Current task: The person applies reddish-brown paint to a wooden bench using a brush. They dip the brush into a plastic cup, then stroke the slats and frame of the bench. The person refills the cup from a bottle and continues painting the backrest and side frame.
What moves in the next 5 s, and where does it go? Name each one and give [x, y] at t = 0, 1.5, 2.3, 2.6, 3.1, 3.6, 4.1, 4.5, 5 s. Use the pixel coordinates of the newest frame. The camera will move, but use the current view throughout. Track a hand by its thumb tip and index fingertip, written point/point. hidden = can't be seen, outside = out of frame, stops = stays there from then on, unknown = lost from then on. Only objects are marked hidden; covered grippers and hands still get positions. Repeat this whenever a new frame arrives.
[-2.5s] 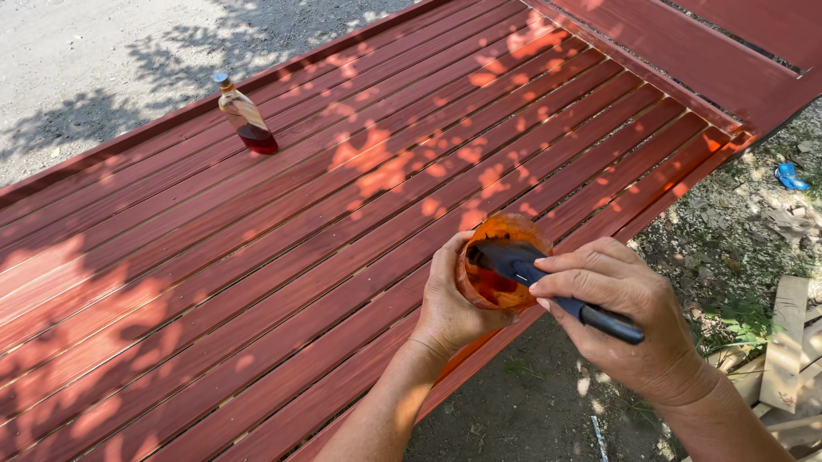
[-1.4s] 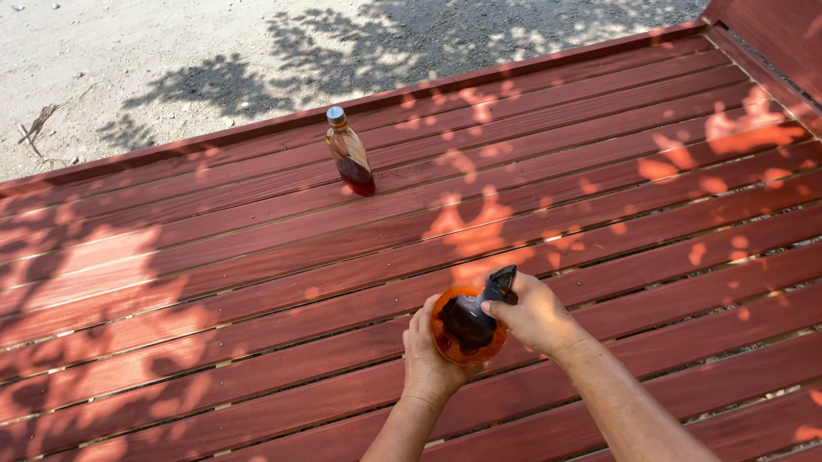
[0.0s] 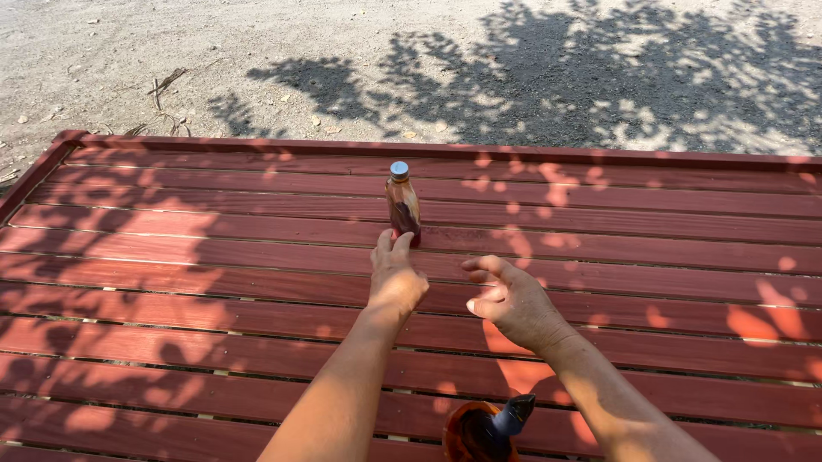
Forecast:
glass bottle of reddish varnish: [403, 208] [483, 263] [629, 458] outside outside outside outside outside outside
silver bottle cap: [399, 169] [477, 226] hidden hidden [514, 427] [468, 403] [457, 411] [460, 414] [463, 416]
left hand: [420, 279]/[409, 234] [487, 242]/[485, 223] [638, 372]/[678, 386] [593, 394]/[620, 393] [539, 455]/[525, 407] [477, 407]/[468, 389] [457, 424]/[462, 392] [470, 413]/[459, 400] [474, 417]/[460, 411]
right hand: [472, 308]/[465, 269] [469, 283]/[509, 222] [594, 450]/[610, 374] outside/[593, 413] outside/[546, 443] outside outside outside outside

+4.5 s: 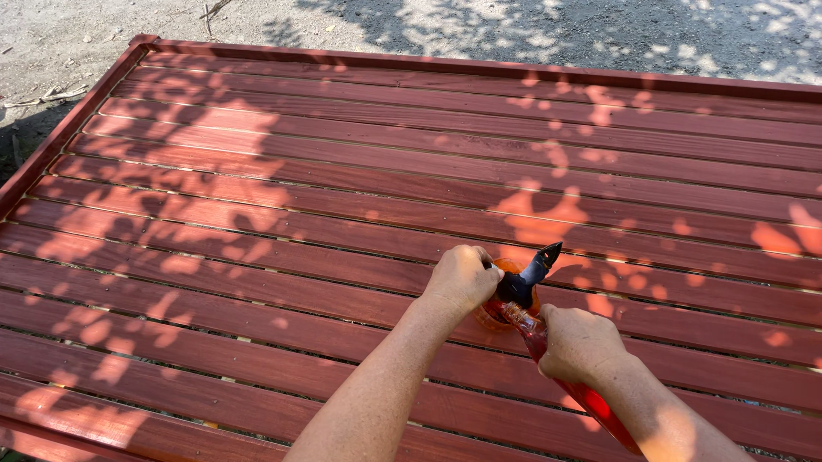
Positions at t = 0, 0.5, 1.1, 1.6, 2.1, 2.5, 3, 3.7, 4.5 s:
orange-stained plastic cup: [506, 295] [506, 295] [506, 295] [506, 295] [506, 295] [506, 295] [506, 295] [508, 293] [606, 387]
dark-handled paintbrush: [533, 272] [533, 272] [533, 272] [533, 272] [533, 272] [533, 272] [533, 272] [533, 272] [660, 396]
glass bottle of reddish varnish: [569, 373] [568, 369] [565, 364] [552, 341] [557, 355] [557, 347] [567, 369] [588, 299] [600, 307]
silver bottle cap: [491, 271] [493, 275] [495, 280] [509, 296] [522, 286] hidden hidden [627, 282] [638, 291]
left hand: [500, 272]/[490, 267] [503, 274]/[490, 276] [497, 286]/[493, 278] [512, 312]/[516, 289] [528, 298]/[547, 280] [576, 271]/[575, 265] [614, 298]/[621, 282] [531, 340]/[471, 254] [596, 434]/[608, 337]
right hand: [551, 363]/[545, 321] [550, 363]/[545, 322] [551, 363]/[543, 321] [539, 357]/[540, 310] [528, 353]/[535, 290] [528, 348]/[551, 305] [575, 380]/[543, 319] [576, 314]/[608, 284] [619, 424]/[603, 346]

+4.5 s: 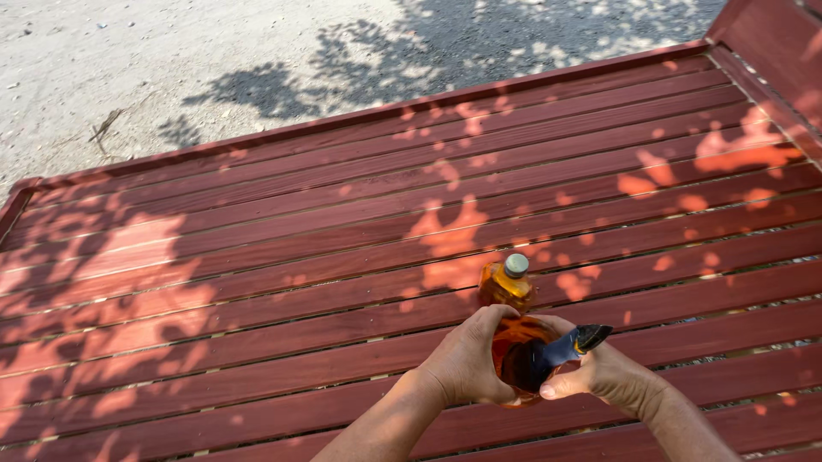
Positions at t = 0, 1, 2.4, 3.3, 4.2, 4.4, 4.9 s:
orange-stained plastic cup: [521, 361] outside outside outside outside outside outside
dark-handled paintbrush: [559, 352] outside hidden outside outside outside outside
left hand: [526, 405]/[514, 316] outside outside outside outside outside outside
right hand: [543, 389]/[520, 324] outside outside outside outside outside outside

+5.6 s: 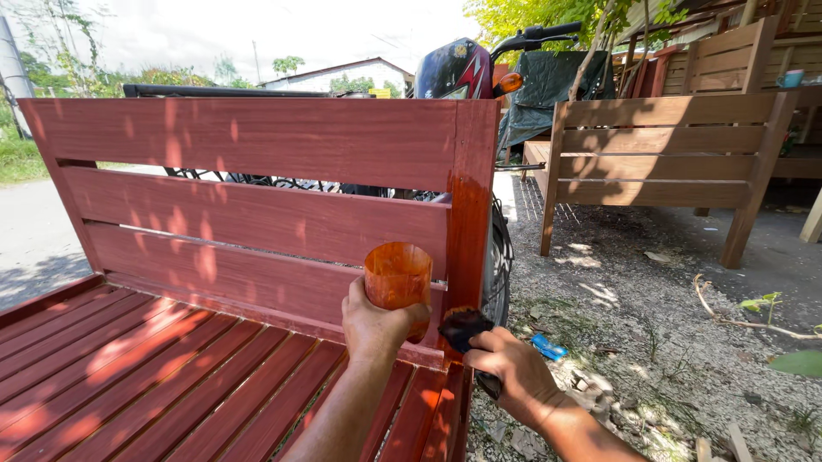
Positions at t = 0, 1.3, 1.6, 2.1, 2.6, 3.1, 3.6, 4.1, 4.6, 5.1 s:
orange-stained plastic cup: [398, 285] [420, 264] [424, 258] [433, 238] [427, 183] [405, 155] [401, 233] [420, 289] [435, 318] [447, 349]
dark-handled paintbrush: [473, 346] [501, 123] [492, 169] [507, 100] [494, 92] [485, 126] [475, 289] [476, 358] [488, 403] [493, 428]
left hand: [436, 298]/[368, 263] [462, 277]/[392, 238] [470, 276]/[399, 235] [478, 259]/[402, 213] [480, 196]/[389, 160] [472, 148]/[365, 119] [452, 244]/[365, 207] [462, 305]/[385, 265] [481, 334]/[404, 298] [491, 360]/[413, 334]
right hand: [478, 363]/[469, 360] [491, 138]/[491, 124] [488, 182]/[486, 167] [490, 111]/[494, 85] [493, 109]/[486, 93] [490, 150]/[472, 139] [486, 322]/[470, 306] [471, 367]/[470, 360] [476, 402]/[480, 393] [474, 425]/[479, 408]

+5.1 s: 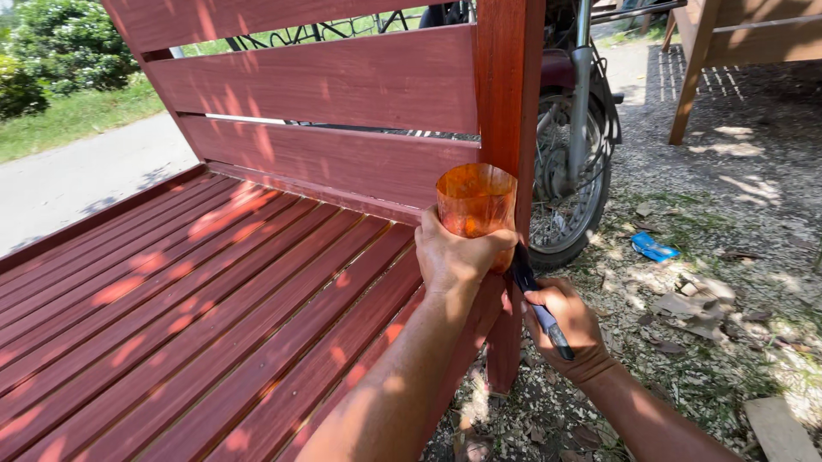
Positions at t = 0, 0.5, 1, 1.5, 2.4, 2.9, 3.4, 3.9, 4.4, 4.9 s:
orange-stained plastic cup: [477, 209] [486, 236] [498, 252] [520, 265] [528, 346] [494, 408] [488, 416] [478, 412] [477, 418] [476, 421]
dark-handled paintbrush: [538, 305] [532, 336] [549, 343] [520, 380] [517, 372] [515, 369] [519, 365] [514, 404] [501, 384] hidden
left hand: [528, 222]/[439, 194] [524, 258]/[459, 231] [537, 283]/[463, 248] [559, 297]/[495, 259] [557, 387]/[514, 339] [520, 438]/[468, 392] [514, 445]/[478, 399] [500, 435]/[480, 408] [497, 450]/[471, 415] [496, 458]/[465, 420]
right hand: [517, 301]/[524, 283] [519, 342]/[519, 328] [528, 334]/[533, 324] [529, 400]/[517, 393] [516, 385]/[498, 356] [523, 396]/[515, 377] [518, 382]/[515, 379] [503, 414]/[489, 393] [499, 404]/[489, 386] [497, 411]/[486, 400]

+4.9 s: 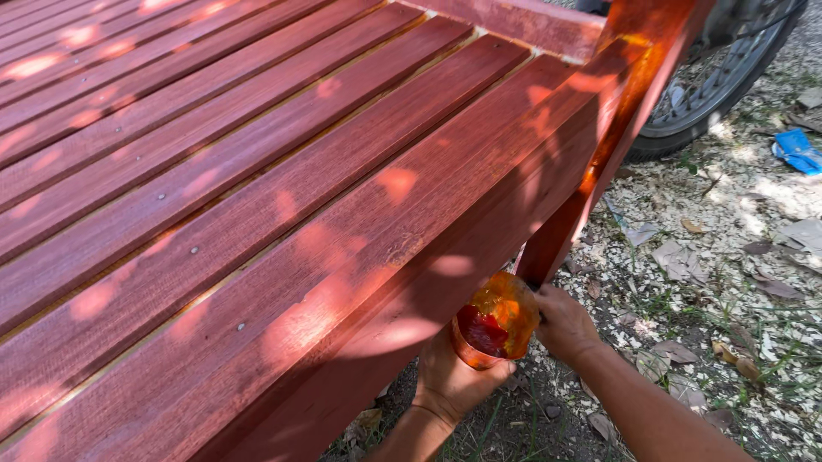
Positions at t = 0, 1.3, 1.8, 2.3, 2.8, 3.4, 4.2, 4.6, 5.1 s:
orange-stained plastic cup: [495, 320] [490, 326] [517, 298] [533, 305] [621, 234] [581, 264] [546, 288] [549, 283] [540, 298]
dark-handled paintbrush: hidden [535, 302] [578, 265] [585, 271] [688, 235] [612, 305] [607, 283] [628, 256] [598, 294]
left hand: [511, 366]/[482, 315] [508, 372]/[474, 317] [523, 311]/[486, 273] [518, 292]/[520, 269] [665, 297]/[590, 201] [613, 326]/[557, 239] [576, 344]/[527, 271] [584, 339]/[531, 267] [572, 352]/[516, 276]
right hand: [522, 312]/[512, 297] [545, 326]/[522, 303] [578, 290]/[572, 272] [587, 308]/[583, 297] [667, 217]/[678, 215] [583, 272]/[590, 274] [599, 263]/[606, 262] [618, 243]/[629, 241] [582, 271]/[593, 269]

